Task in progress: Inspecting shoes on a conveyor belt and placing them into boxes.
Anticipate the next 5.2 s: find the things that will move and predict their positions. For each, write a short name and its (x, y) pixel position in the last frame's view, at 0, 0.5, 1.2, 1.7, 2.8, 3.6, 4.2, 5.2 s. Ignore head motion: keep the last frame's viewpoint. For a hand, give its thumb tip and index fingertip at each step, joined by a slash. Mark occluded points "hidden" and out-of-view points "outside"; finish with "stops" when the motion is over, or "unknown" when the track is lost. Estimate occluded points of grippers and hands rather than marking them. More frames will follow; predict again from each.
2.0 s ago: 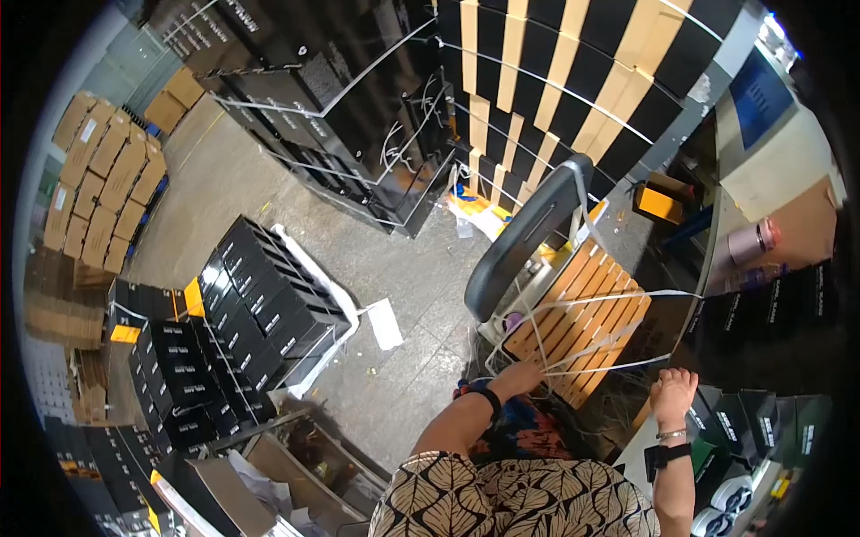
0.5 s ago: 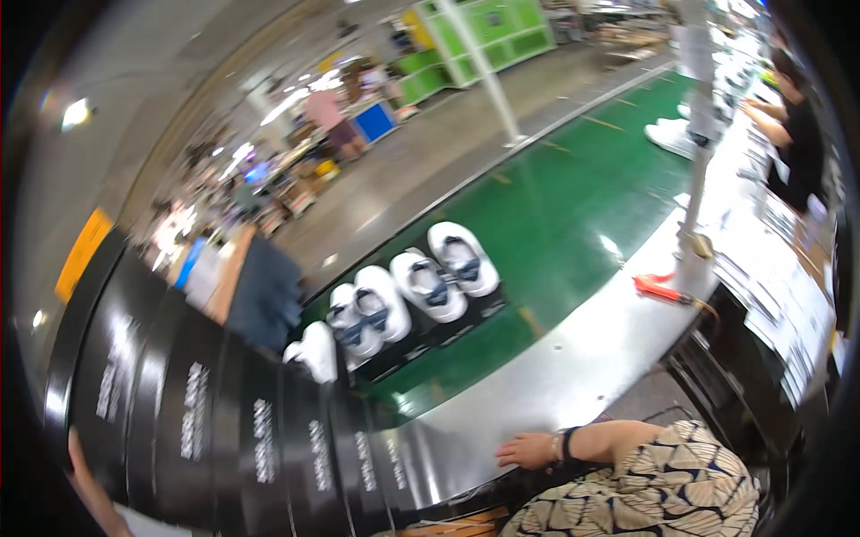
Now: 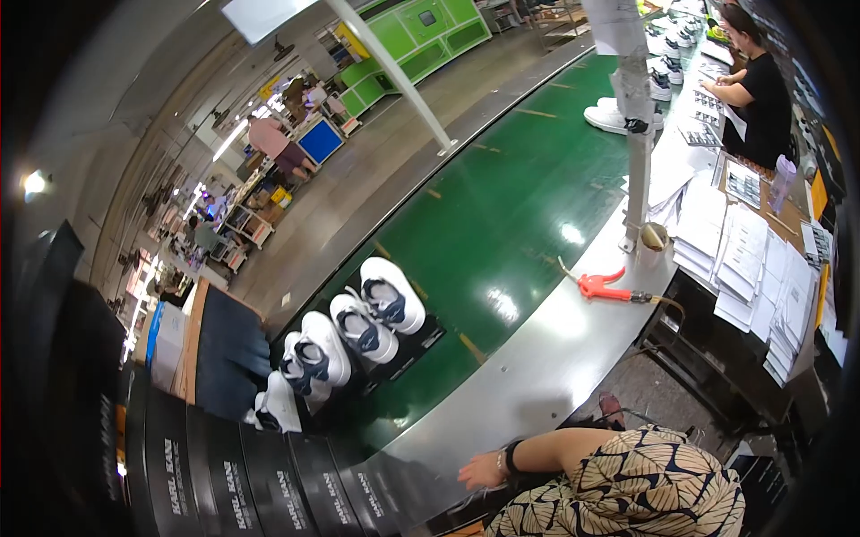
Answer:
black Karl Kani shoebox: hidden (301, 238) (509, 268) (491, 281) (491, 285) (499, 221) hidden (490, 231)
right hand: (488, 487)/(472, 489) (543, 417)/(529, 420) (594, 368)/(583, 366) (594, 370)/(588, 367) (594, 370)/(584, 365) (659, 201)/(654, 202) (620, 142)/(627, 142) unknown

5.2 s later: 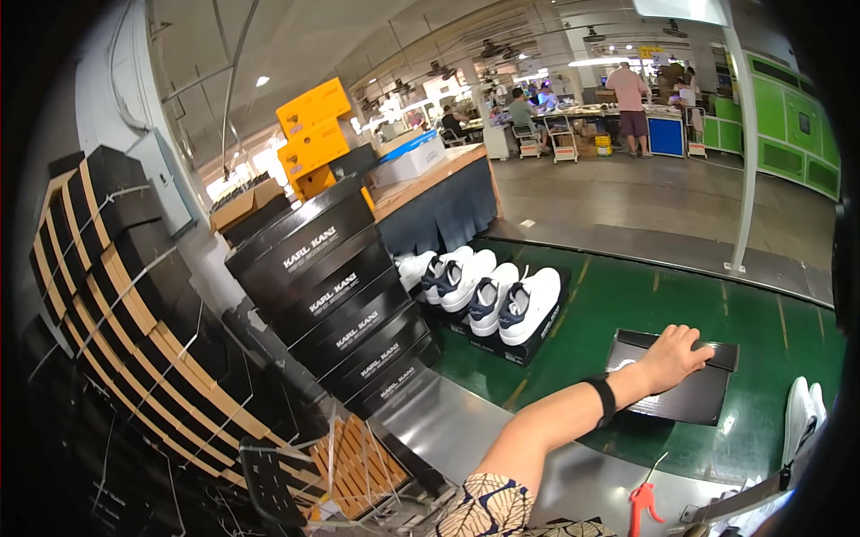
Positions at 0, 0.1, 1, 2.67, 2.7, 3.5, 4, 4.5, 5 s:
black Karl Kani shoebox: (672, 377) (687, 376) (651, 380) (634, 371) (633, 370) (622, 368) (628, 369) (612, 356) (609, 326)
black and white barcode label: hidden hidden (703, 381) (665, 403) (665, 403) (650, 402) (631, 388) (610, 343) (631, 334)
left hand: (697, 365)/(705, 352) (716, 363)/(723, 352) (681, 384)/(676, 382) (668, 364)/(656, 358) (668, 358)/(659, 351) (647, 384)/(656, 345) (625, 374)/(641, 332) (620, 312)/(618, 289) (629, 302)/(618, 279)

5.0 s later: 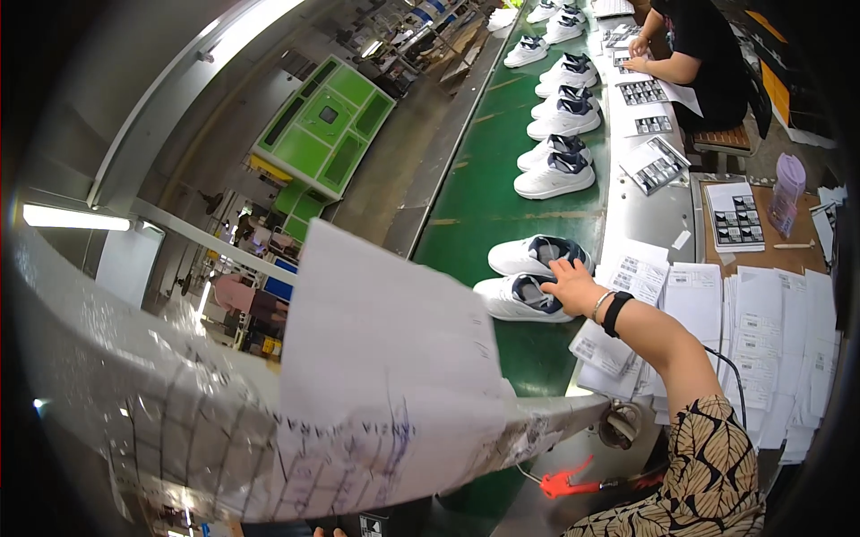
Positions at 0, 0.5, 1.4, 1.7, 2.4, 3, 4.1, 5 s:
black Karl Kani shoebox: (376, 521) (401, 508) (446, 481) (445, 475) (408, 482) stops
white and navy sneaker: (524, 299) (523, 308) (422, 436) (403, 470) stops
white and navy sneaker: (537, 256) (527, 265) (395, 435) (387, 473) (387, 473) (445, 417) (404, 438) (383, 480)
left hand: (340, 530)/(323, 529) (456, 476)/(436, 471) (510, 464)/(507, 456) (515, 475)/(500, 466) (491, 486)/(478, 477) outside outside outside
right hand: (564, 297)/(545, 287) (555, 297)/(555, 298) (448, 430)/(436, 435) (454, 401)/(443, 394) (633, 410)/(637, 404) (502, 419)/(490, 391) (448, 440)/(433, 438) (412, 500)/(403, 496)

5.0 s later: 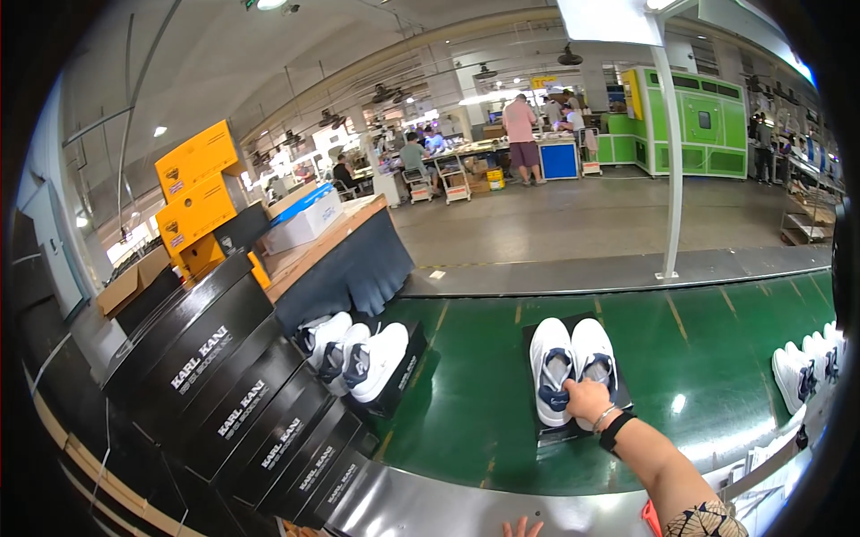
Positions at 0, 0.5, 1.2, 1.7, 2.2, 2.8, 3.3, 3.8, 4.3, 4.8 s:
black Karl Kani shoebox: (188, 349) (188, 349) (203, 337) (195, 335) (502, 261) (674, 403) (668, 383) (695, 381) (705, 385) hidden
white and navy sneaker: (594, 365) (601, 387) stops
black and white barcode label: hidden hidden hidden hidden hidden hidden hidden (795, 379) (788, 381) (814, 358)
left hand: outside/(537, 524) outside/(528, 521) (154, 376)/(115, 343) (153, 381)/(115, 362) (314, 373)/(228, 319) (669, 357)/(671, 324) (702, 336)/(691, 306) (676, 337)/(676, 312) (706, 330)/(706, 305) (693, 350)/(692, 326)
right hand: (570, 401)/(566, 390) (571, 470)/(567, 457) (578, 536)/(569, 529) outside/(569, 530) (592, 529)/(587, 522) (667, 533)/(665, 526) (779, 454)/(779, 451) (790, 386)/(795, 386) (785, 383)/(793, 387) (823, 361)/(820, 353)

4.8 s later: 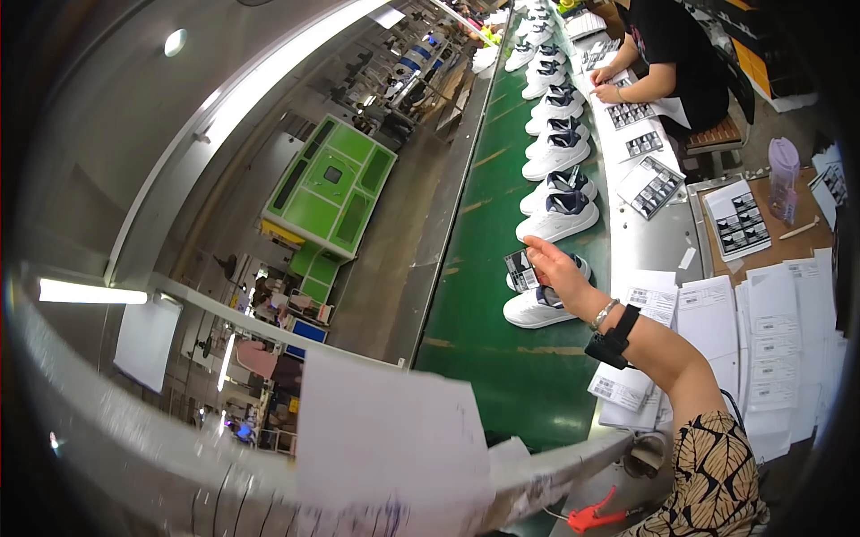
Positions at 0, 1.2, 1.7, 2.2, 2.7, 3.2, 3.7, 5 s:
black Karl Kani shoebox: hidden outside (439, 531) (435, 531) (433, 534) outside (431, 536) outside
black and white barcode label: (520, 271) (453, 529) (467, 530) (465, 535) outside outside outside outside
left hand: (416, 481)/(395, 471) outside/(456, 536) outside outside outside outside/(421, 518) (423, 536)/(410, 525) outside
right hand: (531, 253)/(523, 243) outside/(465, 502) (474, 521)/(467, 502) (474, 527)/(468, 513) (467, 531)/(460, 511) (470, 531)/(465, 518) (480, 495)/(465, 491) outside

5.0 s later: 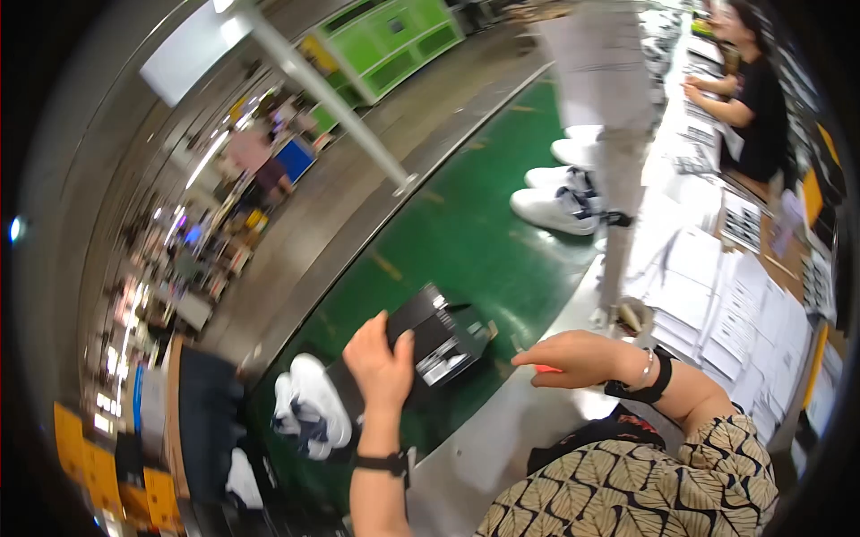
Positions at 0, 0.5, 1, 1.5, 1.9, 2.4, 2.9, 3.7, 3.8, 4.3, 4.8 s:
black Karl Kani shoebox: (427, 342) (377, 320) (457, 326) (436, 324) (424, 323) (421, 340) (401, 341) (390, 373) stops
pair of white and navy sneakers: (556, 200) (556, 200) (554, 208) (550, 227) (507, 264) (414, 351) (414, 351) (422, 325) (428, 324) (428, 313) (418, 324)
black and white barcode label: (439, 362) (384, 328) (495, 318) hidden hidden hidden hidden hidden hidden hidden hidden
left hand: (406, 337)/(384, 316) (346, 323)/(323, 318) (461, 315)/(443, 298) (481, 360)/(464, 343) (462, 364)/(456, 354) (503, 376)/(492, 360) (465, 377)/(460, 379) (435, 473)/(427, 468) (436, 519)/(431, 518) (439, 524)/(431, 524) (435, 524)/(430, 525)
right hand: (538, 384)/(516, 364) (628, 312)/(619, 294) (590, 240)/(581, 229) (568, 232)/(568, 230) (531, 261)/(523, 260) (483, 297)/(453, 295) (577, 220)/(571, 214) (449, 329)/(417, 331) (448, 329)/(421, 336) (435, 318)/(425, 323) (408, 378)/(401, 370)

